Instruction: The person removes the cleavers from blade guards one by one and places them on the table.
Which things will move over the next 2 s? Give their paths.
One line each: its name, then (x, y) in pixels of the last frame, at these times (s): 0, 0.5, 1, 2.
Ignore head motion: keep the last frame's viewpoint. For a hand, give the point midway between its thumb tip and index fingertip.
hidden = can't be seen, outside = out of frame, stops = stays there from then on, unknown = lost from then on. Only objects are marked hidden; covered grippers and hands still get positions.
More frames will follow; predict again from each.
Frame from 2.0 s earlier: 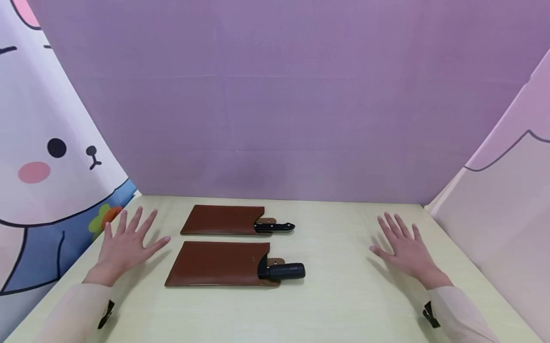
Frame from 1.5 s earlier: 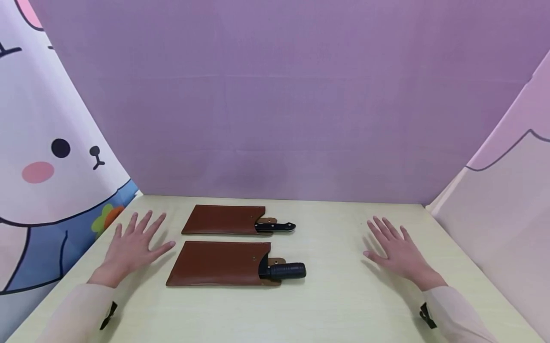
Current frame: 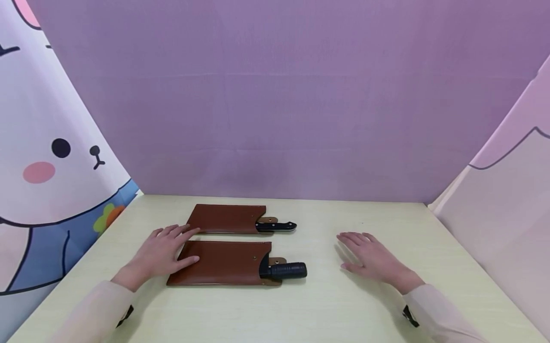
left hand: (196, 244) (208, 248) (219, 252) (234, 261)
right hand: (339, 250) (325, 257) (309, 263) (280, 271)

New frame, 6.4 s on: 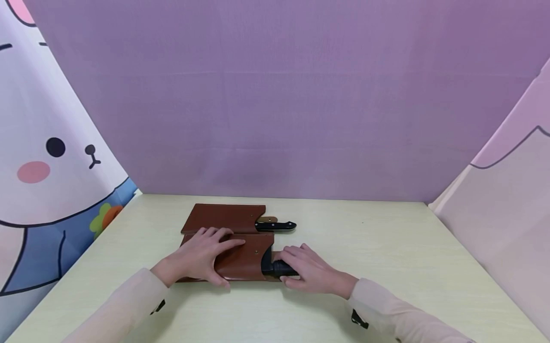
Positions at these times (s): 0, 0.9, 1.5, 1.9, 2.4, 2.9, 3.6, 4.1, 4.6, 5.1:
black cleaver with thick handle: (273, 268) (270, 266) (270, 264) (271, 263) (273, 263) (275, 262) (277, 262) (279, 262) (283, 262) (285, 262)
right hand: (276, 271) (278, 271) (282, 271) (286, 271) (290, 273) (295, 273) (300, 272) (303, 272) (308, 273) (312, 273)

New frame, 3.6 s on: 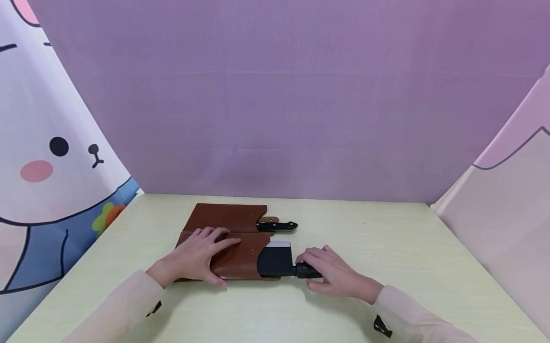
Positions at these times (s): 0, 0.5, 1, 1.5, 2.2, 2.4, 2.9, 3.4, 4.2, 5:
black cleaver with thick handle: (278, 262) (280, 262) (283, 262) (286, 262) (290, 263) (292, 263) (295, 263) (299, 263) (305, 263) (311, 264)
right hand: (300, 272) (303, 272) (308, 273) (312, 274) (318, 275) (319, 275) (323, 275) (327, 275) (333, 276) (340, 276)

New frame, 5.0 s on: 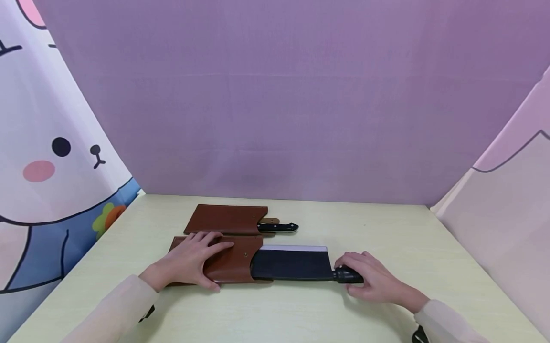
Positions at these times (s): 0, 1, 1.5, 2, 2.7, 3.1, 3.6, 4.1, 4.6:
black cleaver with thick handle: (311, 265) (325, 264) (332, 264) (338, 265) stops
right hand: (340, 278) (354, 277) (362, 278) (369, 279) stops

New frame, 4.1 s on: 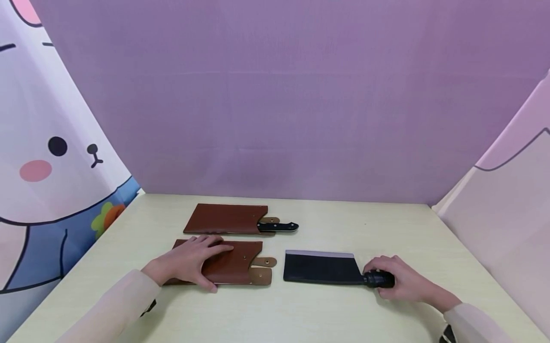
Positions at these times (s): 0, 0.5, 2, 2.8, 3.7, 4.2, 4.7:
black cleaver with thick handle: (339, 270) (340, 269) (328, 271) stops
left hand: (224, 268) (223, 269) (222, 250) (224, 236) (227, 220) stops
right hand: (370, 284) (371, 284) (345, 264) (316, 250) (293, 229) (284, 224) (280, 226)

